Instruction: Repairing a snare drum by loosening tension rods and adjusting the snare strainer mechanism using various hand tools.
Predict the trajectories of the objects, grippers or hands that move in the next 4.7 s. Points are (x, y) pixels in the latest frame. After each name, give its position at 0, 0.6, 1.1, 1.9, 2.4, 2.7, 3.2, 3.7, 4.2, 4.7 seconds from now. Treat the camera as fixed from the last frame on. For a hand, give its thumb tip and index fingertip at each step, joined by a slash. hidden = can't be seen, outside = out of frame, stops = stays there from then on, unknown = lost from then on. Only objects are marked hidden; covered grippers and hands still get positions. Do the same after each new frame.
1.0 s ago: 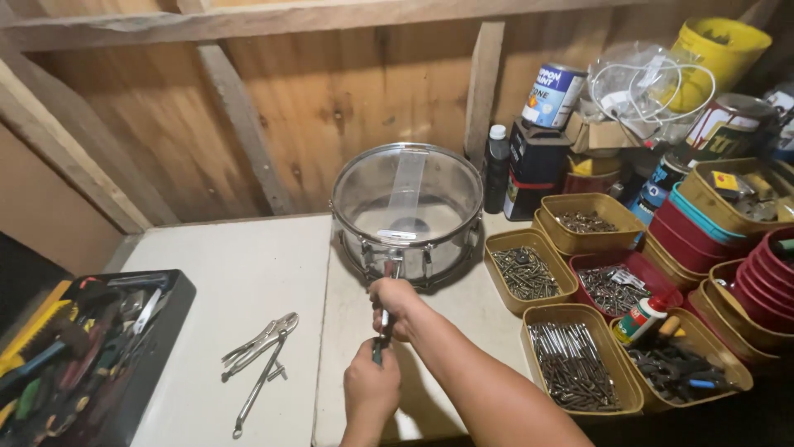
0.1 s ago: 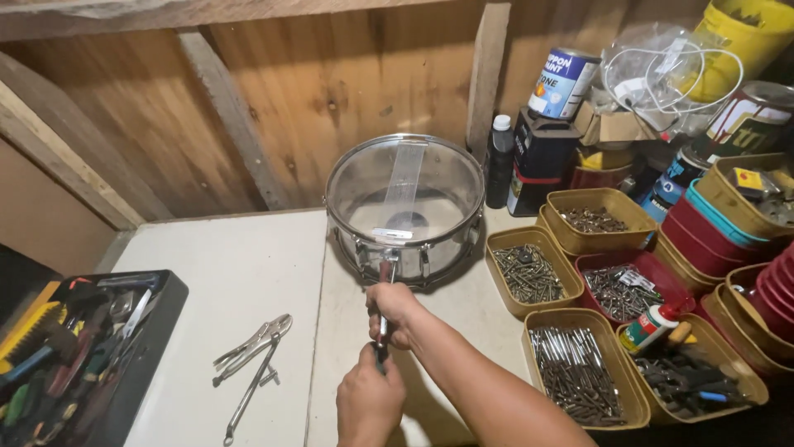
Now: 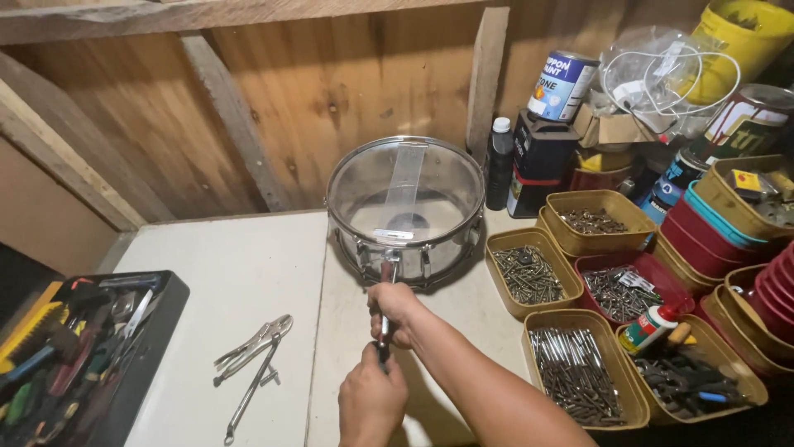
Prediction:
green and yellow handled screwdriver: (382, 346) (360, 341) (357, 337) (367, 334) (368, 327) (347, 328) (339, 322) (371, 321) (388, 325) (389, 332)
red-handled slip-joint pliers: (387, 281) (329, 339) (304, 331) (323, 318) (348, 298) (339, 294) (345, 275) (382, 312) (404, 350) (370, 381)
left hand: (391, 364)/(381, 356) (359, 368)/(360, 356) (357, 362)/(357, 352) (359, 350)/(376, 349) (367, 343)/(376, 342) (344, 343)/(344, 336) (335, 338)/(338, 330) (368, 343)/(364, 324) (386, 346)/(381, 323) (387, 351)/(382, 331)
right hand: (370, 305)/(379, 301) (386, 307)/(393, 305) (387, 308)/(392, 303) (396, 310)/(404, 306) (399, 308)/(409, 305) (383, 311)/(390, 305) (386, 316)/(392, 306) (407, 349)/(406, 337) (442, 383)/(429, 370) (421, 264)/(419, 279)

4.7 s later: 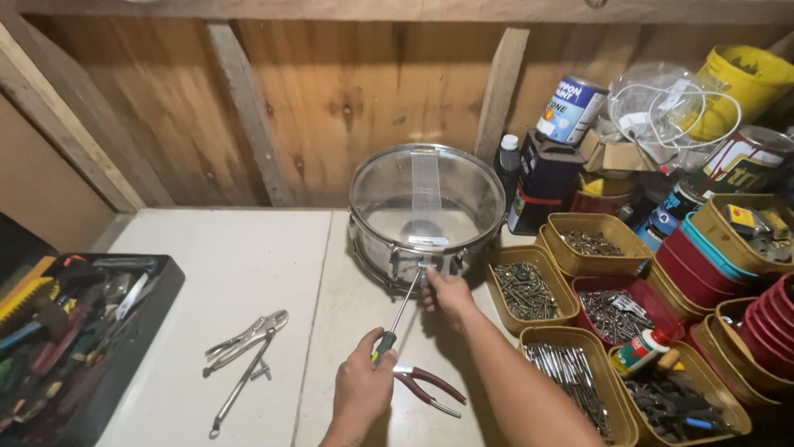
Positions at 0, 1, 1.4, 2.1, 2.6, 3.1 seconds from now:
green and yellow handled screwdriver: (391, 333) (341, 375) stops
red-handled slip-joint pliers: (424, 382) (424, 382) (424, 382) (378, 375) (284, 377) (289, 372)
chrome snare drum with clear head: (426, 216) (394, 237) stops
left hand: (388, 352)/(383, 331) (334, 404)/(333, 385) (333, 406)/(334, 389) (337, 407)/(336, 390) (336, 416)/(339, 389) (330, 408)/(334, 388)
right hand: (426, 269)/(422, 283) (377, 326)/(380, 325) (520, 390)/(531, 365) (389, 389)/(387, 365) (314, 388)/(318, 361) (409, 288)/(408, 274)

